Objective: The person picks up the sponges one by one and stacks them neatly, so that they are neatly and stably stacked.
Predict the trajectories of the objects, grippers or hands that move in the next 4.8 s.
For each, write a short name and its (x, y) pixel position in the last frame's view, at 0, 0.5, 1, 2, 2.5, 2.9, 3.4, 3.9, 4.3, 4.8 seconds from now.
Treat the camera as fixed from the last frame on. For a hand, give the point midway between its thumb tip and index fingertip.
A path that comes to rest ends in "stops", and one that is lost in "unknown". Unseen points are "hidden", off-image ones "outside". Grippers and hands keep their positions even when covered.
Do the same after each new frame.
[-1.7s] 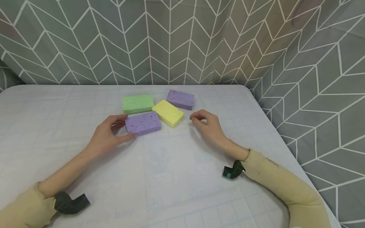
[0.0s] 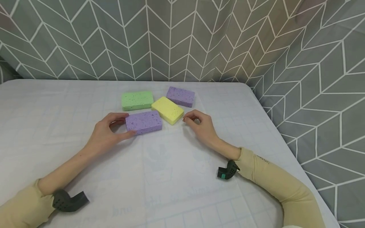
purple sponge: (144, 122) (145, 122) (148, 124) (153, 126) (154, 126) (157, 129) (159, 131) (160, 131) (160, 132) (160, 134)
left hand: (129, 123) (130, 123) (133, 125) (137, 128) (138, 128) (140, 131) (142, 132) (143, 133) stops
right hand: (184, 118) (181, 120) (180, 120) (177, 122) (177, 122) (176, 123) (174, 124) (174, 125) (172, 131) (171, 132)

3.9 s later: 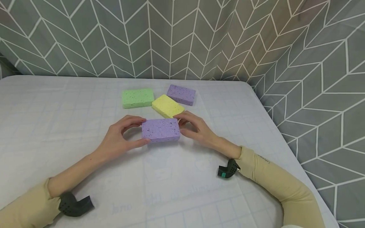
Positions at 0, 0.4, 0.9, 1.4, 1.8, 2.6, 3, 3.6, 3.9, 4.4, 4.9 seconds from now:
right hand: (175, 124) (173, 129) (172, 131) (172, 133) stops

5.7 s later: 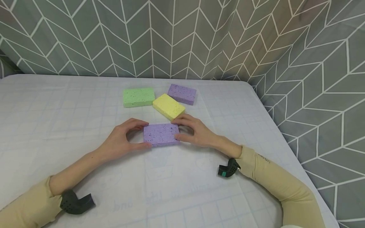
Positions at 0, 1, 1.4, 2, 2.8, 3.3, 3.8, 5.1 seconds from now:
right hand: (172, 131) (173, 129) (174, 125) (176, 123) (179, 116) (180, 112) (178, 111) (174, 113)

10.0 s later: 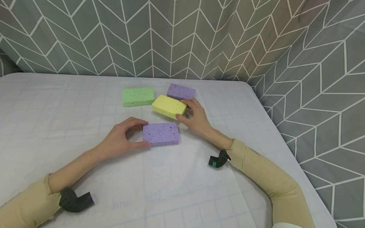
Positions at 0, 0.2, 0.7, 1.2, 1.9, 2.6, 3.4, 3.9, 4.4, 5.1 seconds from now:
yellow sponge: (169, 107) (169, 108) (168, 109) (166, 111) (166, 111) (164, 114) (165, 117) (165, 118) stops
right hand: (177, 109) (177, 109) (176, 110) (176, 111) (175, 112) (174, 115) (174, 116) (174, 117) stops

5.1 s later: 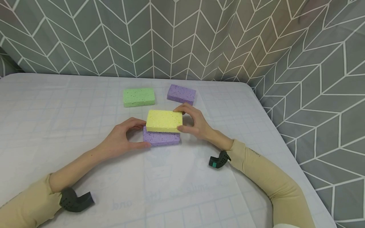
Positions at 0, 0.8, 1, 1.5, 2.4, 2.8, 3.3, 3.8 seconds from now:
yellow sponge: (164, 121) (164, 122) (164, 123) (164, 125) (164, 127) (163, 129) stops
right hand: (173, 120) (174, 120) (174, 121) (174, 122) (174, 124) (173, 126) stops

